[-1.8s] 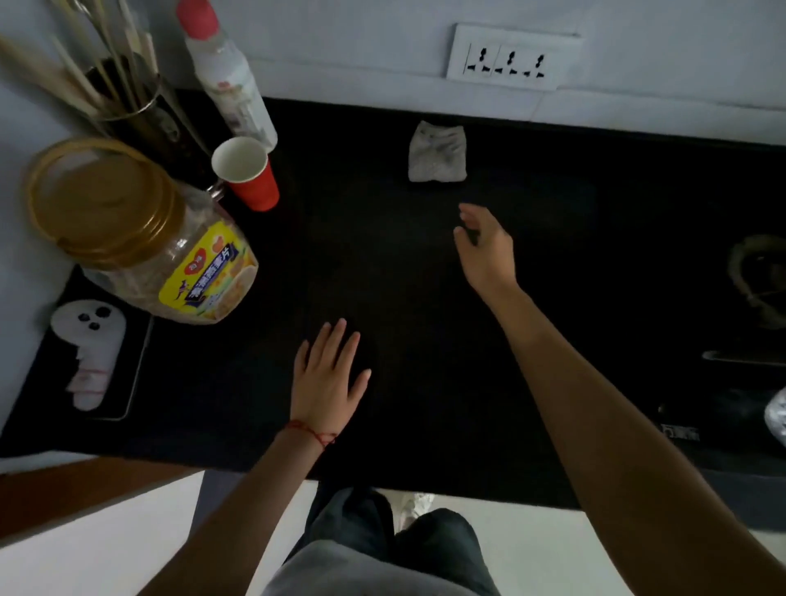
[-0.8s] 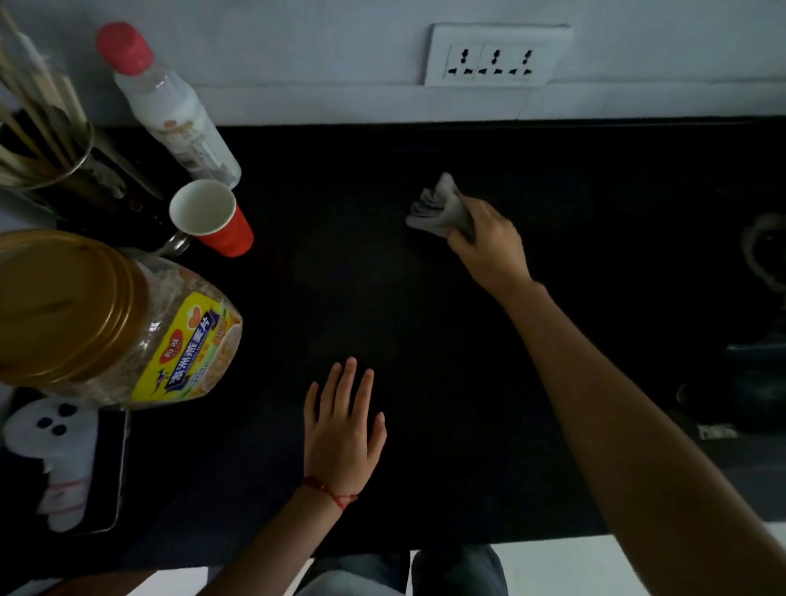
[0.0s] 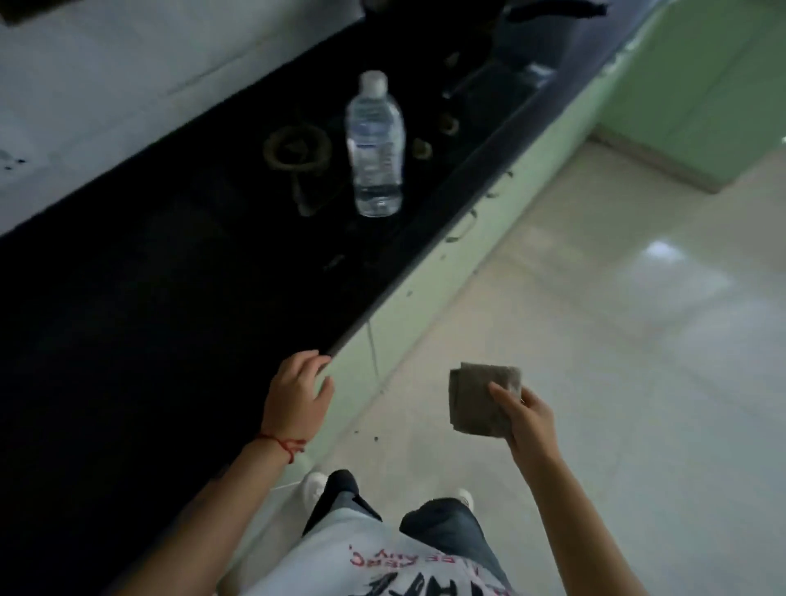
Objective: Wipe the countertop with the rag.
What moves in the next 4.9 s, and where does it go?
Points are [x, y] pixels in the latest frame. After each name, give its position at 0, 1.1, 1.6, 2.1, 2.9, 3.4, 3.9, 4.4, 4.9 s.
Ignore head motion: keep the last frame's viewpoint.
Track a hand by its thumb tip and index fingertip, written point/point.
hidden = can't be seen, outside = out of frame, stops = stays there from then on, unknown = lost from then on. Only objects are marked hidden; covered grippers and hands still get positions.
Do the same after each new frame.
gray rag: [483, 399] outside outside outside outside outside outside outside outside
left hand: [327, 378]/[323, 365] [606, 241]/[611, 248] [683, 164]/[695, 164] [645, 124]/[646, 131] outside outside [565, 12]/[546, 14] stops
right hand: [488, 388]/[487, 387] outside outside outside outside outside outside outside outside

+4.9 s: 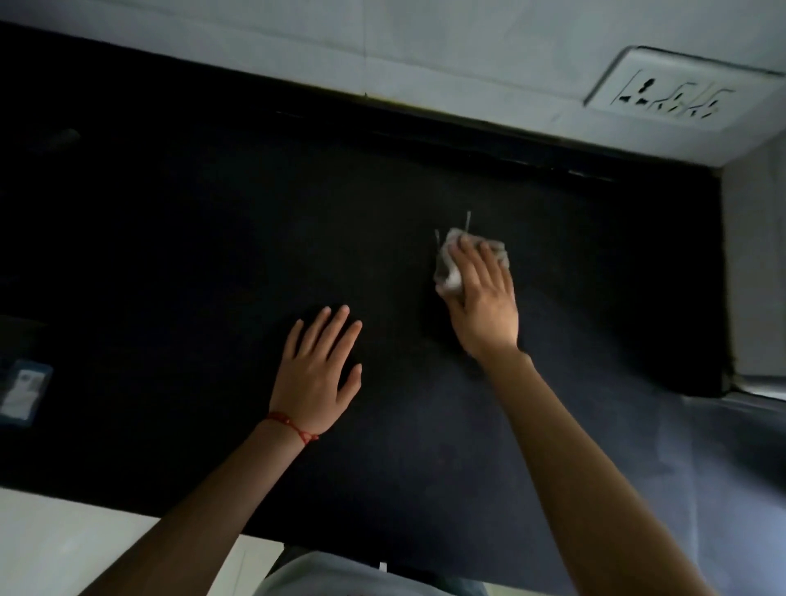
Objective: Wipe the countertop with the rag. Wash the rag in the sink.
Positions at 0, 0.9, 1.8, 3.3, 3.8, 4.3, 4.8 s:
gray rag: [469, 261] [398, 242] [480, 201] [439, 294] [507, 427] outside outside
left hand: [357, 364]/[352, 327] [356, 360]/[352, 324] [357, 358]/[352, 323] [357, 358]/[355, 323] [377, 372]/[381, 343] outside outside
right hand: [441, 286]/[451, 244] [386, 275]/[376, 227] [457, 229]/[466, 187] [427, 321]/[428, 277] [506, 451]/[515, 416] outside outside

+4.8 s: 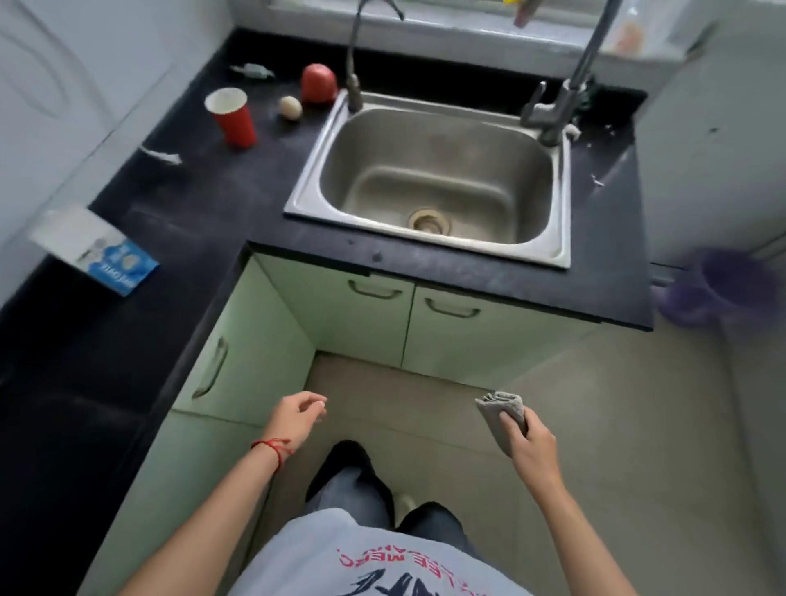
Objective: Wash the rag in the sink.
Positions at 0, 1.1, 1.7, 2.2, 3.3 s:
gray rag: [502, 418] [487, 160] [475, 133] stops
left hand: [314, 406]/[322, 406] [488, 158]/[487, 153] [475, 129]/[472, 125] [479, 126]/[476, 121] [467, 121]/[474, 125]
right hand: [500, 416]/[498, 409] [513, 134]/[510, 141] [535, 89]/[534, 106] [528, 90]/[531, 105] [466, 116]/[476, 130]

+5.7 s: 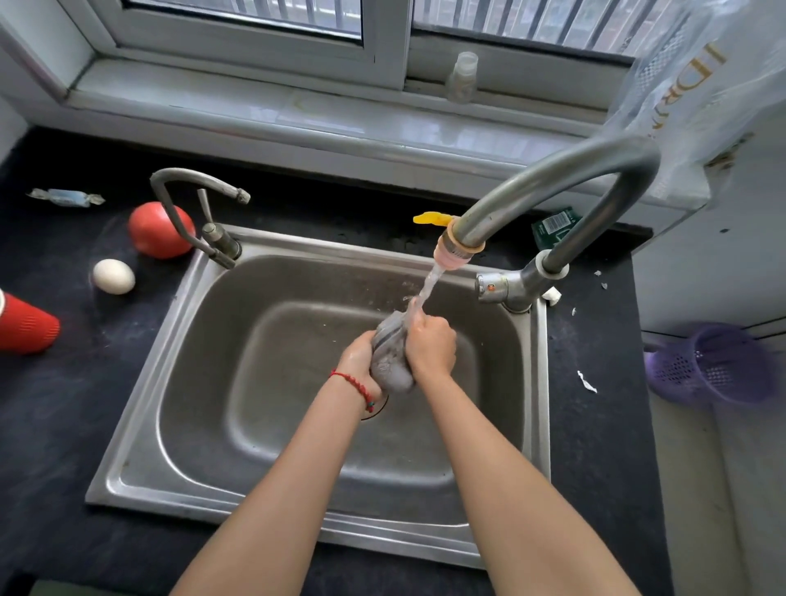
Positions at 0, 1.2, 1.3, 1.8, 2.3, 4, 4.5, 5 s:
gray rag: [393, 351] [391, 346] [392, 340] [393, 360] [393, 348] [389, 344] [391, 376] [392, 368]
left hand: [390, 332]/[405, 334] [368, 303]/[388, 328] [373, 309]/[391, 328] [387, 338]/[402, 351] [388, 317]/[405, 329] [368, 309]/[364, 314] unknown
right hand: [413, 299]/[407, 325] [395, 332]/[404, 342] [394, 333]/[400, 340] [406, 317]/[401, 342] [420, 309]/[411, 344] [415, 342]/[413, 341] [394, 314]/[395, 344] [412, 316]/[412, 341]

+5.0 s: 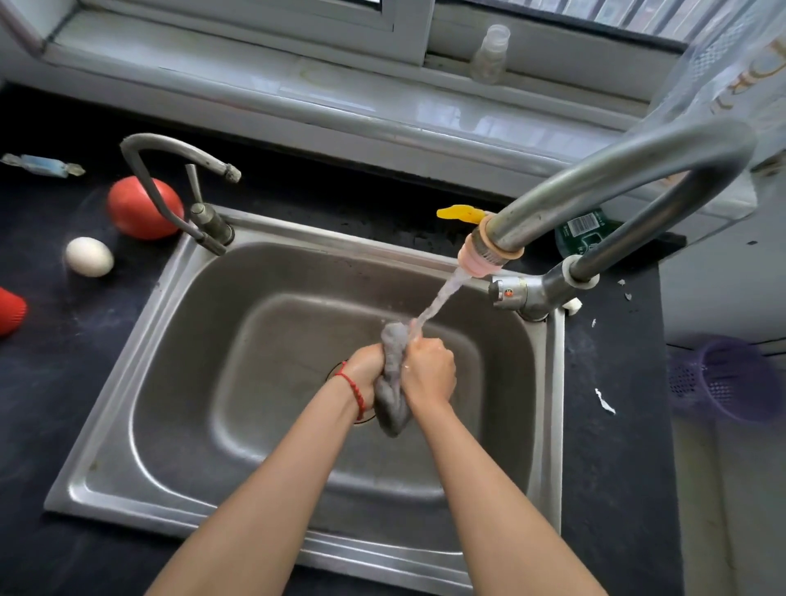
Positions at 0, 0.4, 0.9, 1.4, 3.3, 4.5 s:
gray rag: [393, 375] [392, 343] [386, 360] [405, 365] [368, 355] [382, 374]
metal faucet lever handle: [506, 292] [506, 292] [506, 292] [506, 292] hidden [510, 277]
left hand: [404, 336]/[419, 355] [352, 316]/[355, 329] unknown
right hand: [418, 320]/[416, 345] [407, 335]/[406, 340] [402, 303]/[410, 333] [449, 329]/[437, 354] [378, 342]/[386, 364] [483, 288]/[490, 271]

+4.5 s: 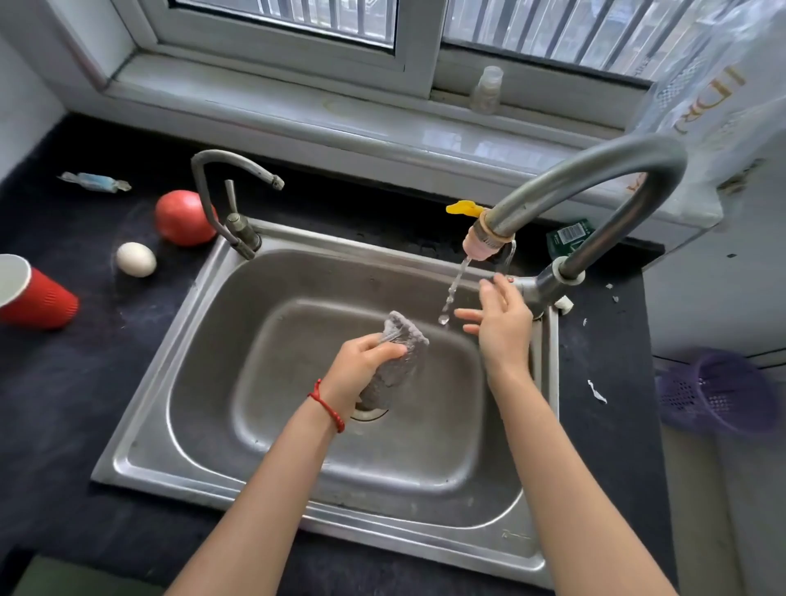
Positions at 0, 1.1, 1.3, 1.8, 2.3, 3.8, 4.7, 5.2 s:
gray rag: [394, 359] [432, 371] [431, 366] [425, 362] [418, 376] [383, 437] [430, 424] [386, 454]
left hand: [404, 349]/[410, 345] [423, 361]/[421, 358] [406, 372]/[419, 366] [438, 406]/[429, 346] [409, 378]/[418, 373] [432, 426]/[417, 457] [408, 436]/[417, 409] [436, 401]/[440, 442]
right hand: [483, 284]/[489, 271] [433, 329]/[414, 346] [422, 355]/[423, 356] [430, 344]/[418, 325] [414, 415]/[422, 332] [406, 401]/[421, 385] [429, 451]/[424, 446] [429, 396]/[431, 376]

